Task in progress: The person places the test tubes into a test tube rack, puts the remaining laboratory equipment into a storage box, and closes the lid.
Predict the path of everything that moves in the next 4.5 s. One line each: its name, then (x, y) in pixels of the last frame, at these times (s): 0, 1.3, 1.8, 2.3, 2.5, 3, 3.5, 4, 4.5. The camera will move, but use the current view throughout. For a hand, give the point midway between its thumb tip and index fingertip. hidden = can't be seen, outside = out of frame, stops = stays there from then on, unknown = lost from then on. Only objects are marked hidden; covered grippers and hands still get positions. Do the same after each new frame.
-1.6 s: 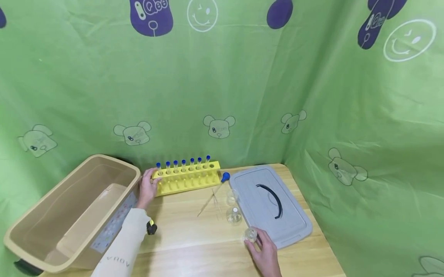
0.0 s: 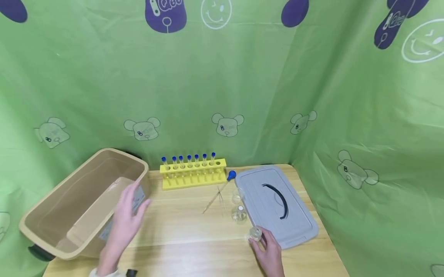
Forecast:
brown plastic storage box: (87, 206) (89, 206) (98, 215) (113, 220) (117, 221) (128, 225) (143, 222) (156, 216) (157, 215)
small clear glass flask: (255, 234) (255, 234) (255, 234) (252, 234) (250, 231) (245, 215) (235, 206) (214, 198) (181, 194)
left hand: (157, 189) (56, 234) (58, 238) (68, 237) (72, 236) (84, 233) (101, 223) (118, 208) (119, 205)
right hand: (264, 232) (264, 232) (263, 231) (262, 230) (260, 226) (255, 211) (244, 200) (226, 195) (193, 192)

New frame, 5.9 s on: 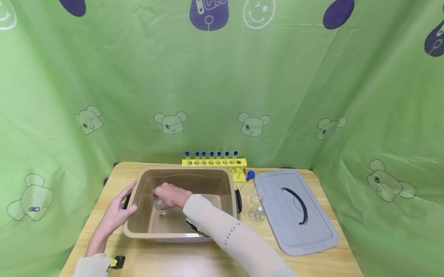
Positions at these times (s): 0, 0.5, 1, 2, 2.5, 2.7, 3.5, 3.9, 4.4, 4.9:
small clear glass flask: (160, 205) (159, 216) (160, 222) stops
glass alcohol lamp with white wick: (257, 214) (257, 214) (257, 214) (257, 214) (257, 214) (257, 214) (257, 215) (257, 215) (258, 215) (258, 202)
right hand: (170, 202) (172, 212) (173, 219) (220, 185) (260, 198) (264, 202) (268, 209) (269, 208) (270, 207) (271, 196)

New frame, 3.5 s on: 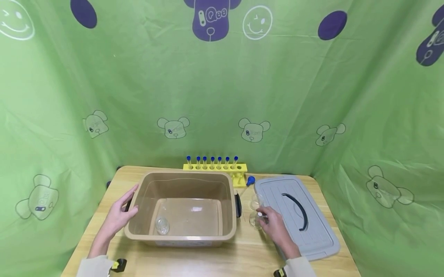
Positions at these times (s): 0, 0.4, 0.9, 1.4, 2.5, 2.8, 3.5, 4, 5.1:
glass alcohol lamp with white wick: (257, 219) (256, 219) (258, 219) (258, 206) (214, 173) (195, 171) (169, 182) (163, 193) (165, 208)
right hand: (267, 214) (268, 213) (270, 212) (270, 200) (226, 165) (205, 164) (177, 178) (171, 190) (176, 204)

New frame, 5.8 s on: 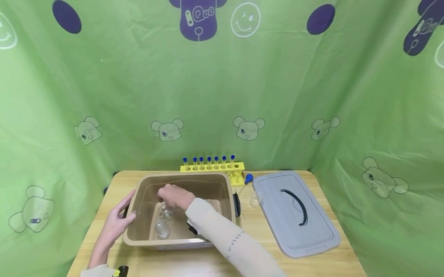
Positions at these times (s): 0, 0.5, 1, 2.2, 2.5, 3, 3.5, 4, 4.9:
small clear glass beaker: (255, 200) (255, 200) hidden (255, 199) (255, 200) (258, 197) (260, 185) (250, 176) (194, 176)
right hand: (177, 202) (191, 190) (227, 176) (264, 195) (263, 195) (265, 194) (266, 180) (256, 172) (202, 174)

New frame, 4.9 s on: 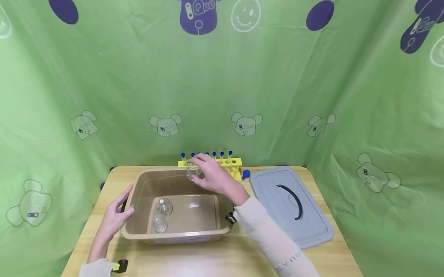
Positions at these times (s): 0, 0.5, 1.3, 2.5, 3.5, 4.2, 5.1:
small clear glass beaker: (194, 172) (177, 178) (178, 194) (181, 201) stops
right hand: (201, 170) (185, 179) (186, 193) (188, 190) (239, 161) (246, 183) (246, 189)

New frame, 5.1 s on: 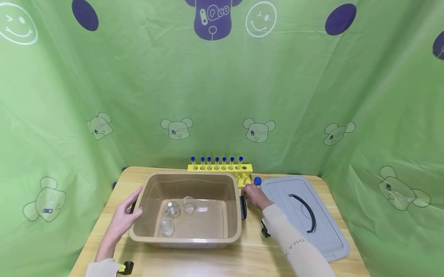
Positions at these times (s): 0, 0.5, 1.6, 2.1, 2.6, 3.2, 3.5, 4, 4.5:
glass pipette with blue bulb: (245, 193) (245, 193) (265, 189) (271, 178) (248, 166) (201, 165) (187, 172) (187, 189) (186, 198)
right hand: (256, 196) (254, 195) (275, 189) (283, 179) (262, 167) (214, 165) (198, 172) (196, 189) (202, 200)

